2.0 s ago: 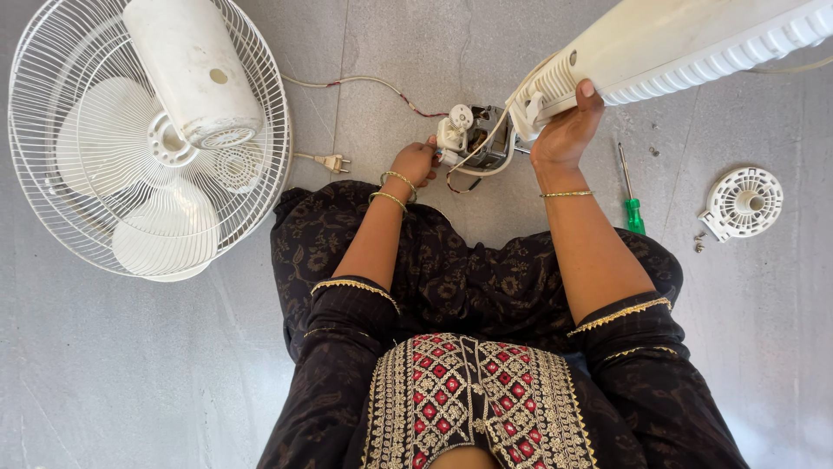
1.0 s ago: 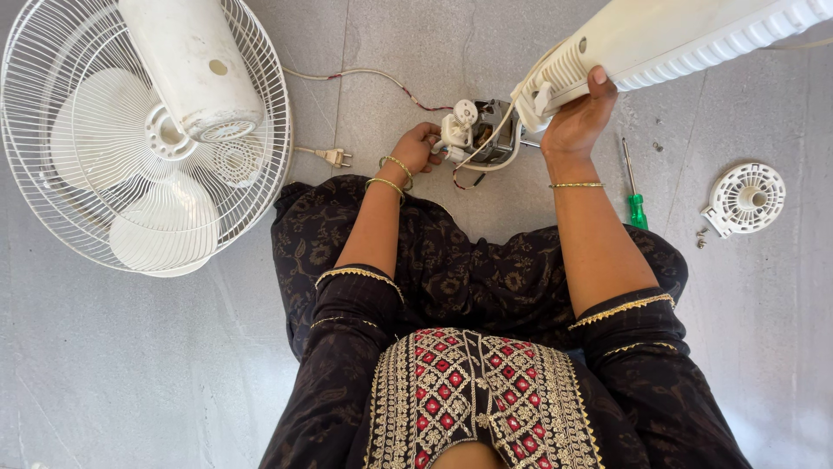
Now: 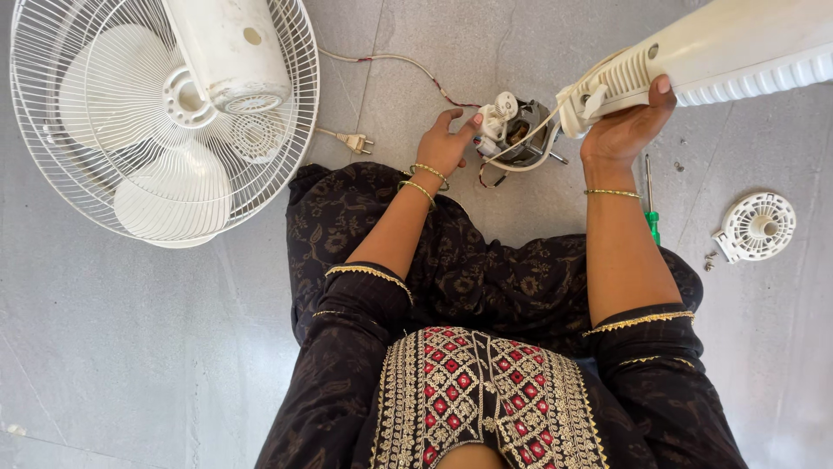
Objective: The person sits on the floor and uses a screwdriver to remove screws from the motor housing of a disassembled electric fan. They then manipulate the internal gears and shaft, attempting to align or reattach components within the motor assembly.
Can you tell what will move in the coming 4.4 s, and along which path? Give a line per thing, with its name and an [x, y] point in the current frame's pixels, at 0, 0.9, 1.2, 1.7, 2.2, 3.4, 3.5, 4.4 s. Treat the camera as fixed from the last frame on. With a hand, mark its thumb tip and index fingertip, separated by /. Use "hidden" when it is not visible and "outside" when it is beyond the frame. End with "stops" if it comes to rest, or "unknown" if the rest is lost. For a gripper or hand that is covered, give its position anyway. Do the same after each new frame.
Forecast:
metal fan motor with white plastic gearbox: [513, 129] [503, 138] [502, 140] [508, 146] [515, 142] [511, 148] stops
white plastic fan stand column: [742, 52] [741, 53] [729, 56] [719, 52] [715, 60] [732, 137] [732, 133] [728, 150]
left hand: [480, 118]/[458, 115] [480, 108]/[472, 116] [486, 113]/[486, 132] [490, 128]/[476, 138] [507, 144]/[513, 117] [498, 161]/[504, 103] [507, 150]/[500, 100] [503, 161]/[504, 147]
right hand: [666, 84]/[653, 55] [637, 94]/[633, 62] [619, 102]/[629, 67] [631, 95]/[617, 58] [617, 98]/[628, 60] [554, 118]/[526, 125] [553, 116]/[522, 130] [565, 97]/[527, 126]

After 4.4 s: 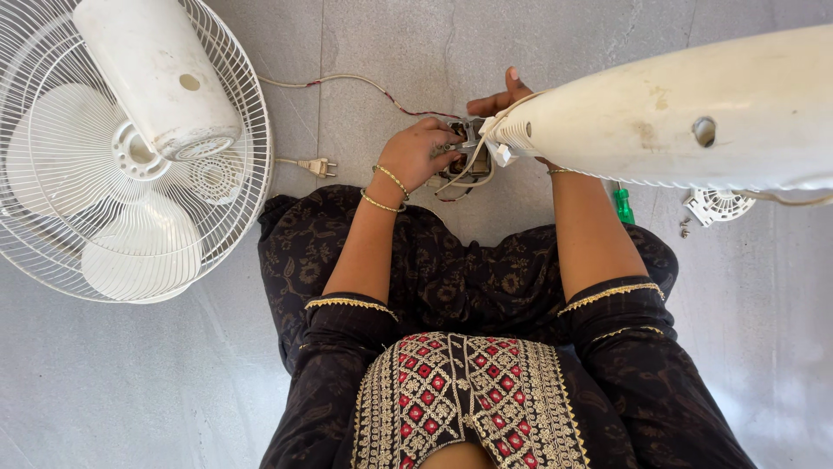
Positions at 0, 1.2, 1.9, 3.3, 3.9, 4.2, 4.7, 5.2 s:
metal fan motor with white plastic gearbox: [466, 149] [450, 140] [451, 141] [448, 144] [445, 142] [446, 138] [445, 136] [440, 141]
white plastic fan stand column: [677, 117] [631, 54] [631, 44] [636, 74] [636, 68] [637, 87] [636, 87] [627, 100]
left hand: [458, 158]/[457, 143] [441, 148]/[435, 103] [447, 137]/[443, 126] [429, 146]/[439, 120] [433, 147]/[439, 121] [433, 149]/[441, 122] [434, 150]/[440, 110] [428, 128]/[427, 122]
right hand: [503, 86]/[474, 120] [467, 129]/[477, 109] [467, 126]/[480, 115] [465, 147]/[485, 134] [463, 165]/[461, 125] [458, 146]/[456, 128] [453, 142]/[453, 125] [439, 148]/[448, 122]

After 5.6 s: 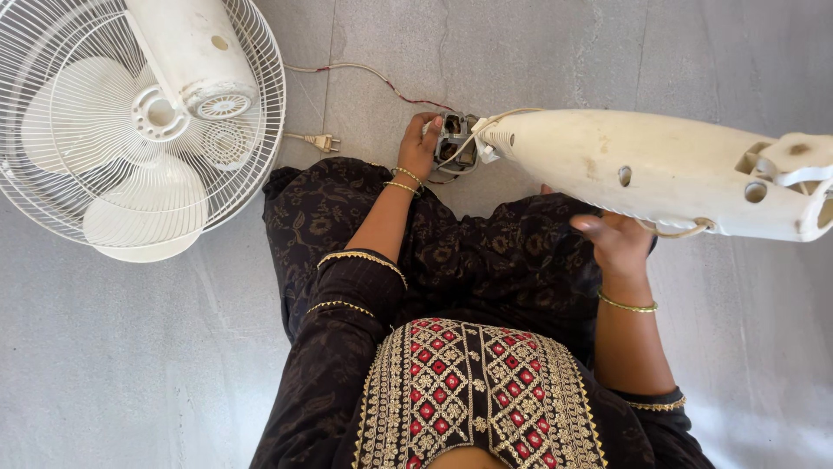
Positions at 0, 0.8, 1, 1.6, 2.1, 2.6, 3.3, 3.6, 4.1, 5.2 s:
metal fan motor with white plastic gearbox: [452, 141] [458, 135] [459, 132] [412, 97] [380, 101] [384, 97] [388, 87] [380, 79] [389, 75] [396, 58]
white plastic fan stand column: [625, 163] [684, 123] [688, 125] [665, 126] [617, 129] [612, 126] [616, 132] [613, 119] [607, 133] [553, 130]
left hand: [439, 118]/[436, 117] [420, 124]/[413, 131] [423, 119]/[421, 122] [373, 78]/[380, 89] [349, 80]/[353, 87] [383, 71]/[356, 69] [382, 66]/[353, 62] [375, 63]/[347, 60] [397, 62]/[363, 50] [422, 66]/[378, 40]
right hand: [578, 220]/[617, 166] [731, 150]/[801, 119] [740, 153]/[806, 119] [721, 157]/[747, 115] [691, 158]/[693, 116] [687, 151]/[666, 123] [457, 167]/[455, 147] [413, 104]/[412, 86] [426, 82]/[426, 75] [431, 85]/[431, 76]

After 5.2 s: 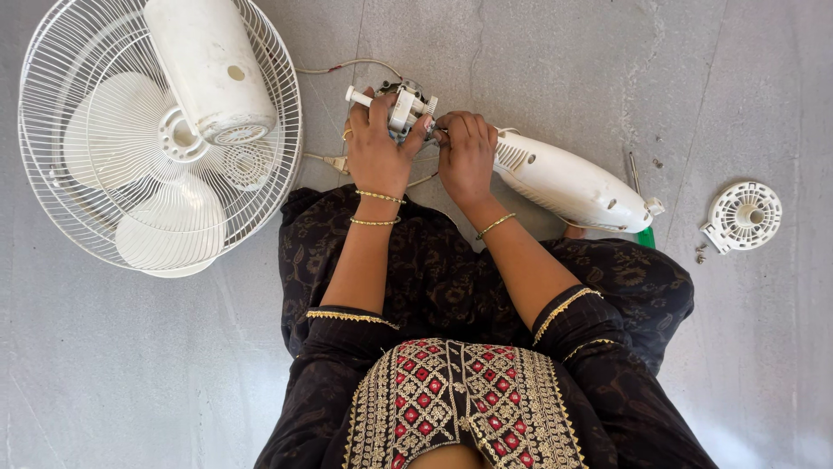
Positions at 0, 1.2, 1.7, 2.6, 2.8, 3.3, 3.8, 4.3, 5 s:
metal fan motor with white plastic gearbox: [406, 112] [429, 120] [428, 124] [426, 125] [416, 121] [401, 138] [405, 138] [406, 144] [407, 145]
white plastic fan stand column: [557, 179] [576, 185] [575, 187] [576, 197] [574, 199] [558, 201] [560, 196] [557, 202] [551, 198]
left hand: [430, 120]/[390, 97] [421, 134]/[441, 102] [430, 105]/[444, 95] [422, 132]/[446, 100] [424, 118]/[406, 61] [397, 127]/[358, 68] [399, 136]/[389, 95] [409, 138]/[422, 107] [403, 141]/[419, 116]
right hand: [441, 133]/[441, 126] [441, 130]/[443, 125] [442, 130]/[443, 126] [443, 130]/[445, 125] [442, 135]/[445, 129] [426, 142]/[430, 141] [428, 138]/[435, 137] [430, 140]/[435, 139] [423, 143]/[428, 141]

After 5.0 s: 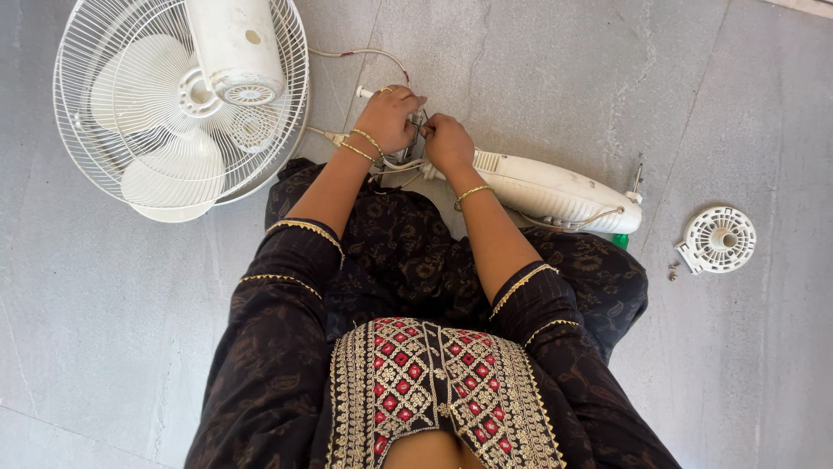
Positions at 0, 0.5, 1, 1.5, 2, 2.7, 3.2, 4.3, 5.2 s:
metal fan motor with white plastic gearbox: [409, 129] [411, 129] [410, 124] [399, 122] [400, 114] [411, 114] [419, 125] [419, 128] [428, 128]
left hand: [405, 124]/[423, 101] [413, 117]/[424, 103] [411, 112]/[423, 80] [390, 84]/[389, 108] [378, 85]/[393, 101] [392, 92]/[405, 108] [396, 97]/[403, 106] [395, 102]/[403, 112] [394, 106]/[405, 112]
right hand: [423, 130]/[429, 129] [426, 143]/[437, 140] [425, 146]/[445, 131] [425, 149]/[433, 144] [440, 136]/[447, 130] [427, 192]/[422, 188] [420, 162]/[422, 157] [428, 156]/[425, 161] [423, 156]/[425, 147]

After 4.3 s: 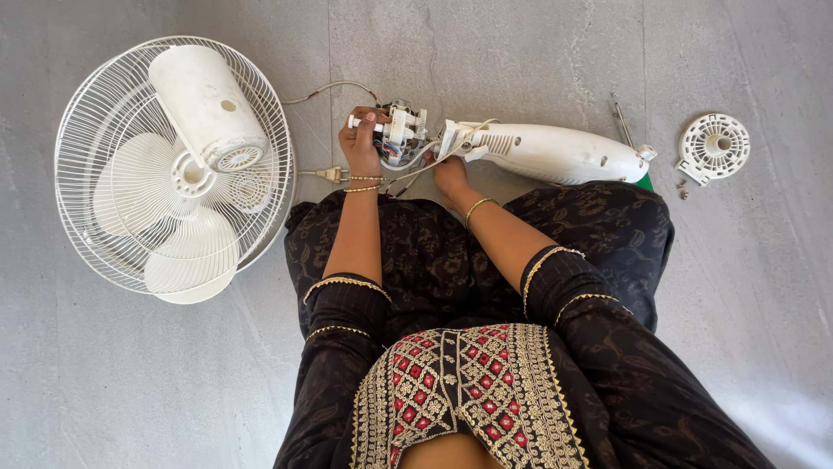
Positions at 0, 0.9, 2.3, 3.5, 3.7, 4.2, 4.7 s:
metal fan motor with white plastic gearbox: [398, 130] [406, 128] [403, 154] [387, 154] [387, 154] [402, 108] [403, 89]
white plastic fan stand column: [548, 154] [548, 154] [555, 158] [560, 156] [555, 150] [522, 170] [520, 174]
left hand: [371, 114]/[383, 120] [371, 118]/[384, 120] [405, 142]/[350, 120] [456, 381]/[452, 377] [435, 370]/[431, 363] [386, 116]/[363, 95] [396, 90]/[362, 82]
right hand: [425, 152]/[424, 158] [419, 154]/[418, 144] [485, 152]/[478, 118] [491, 146]/[479, 110] [492, 143]/[485, 103] [471, 170]/[474, 131] [454, 185]/[465, 131]

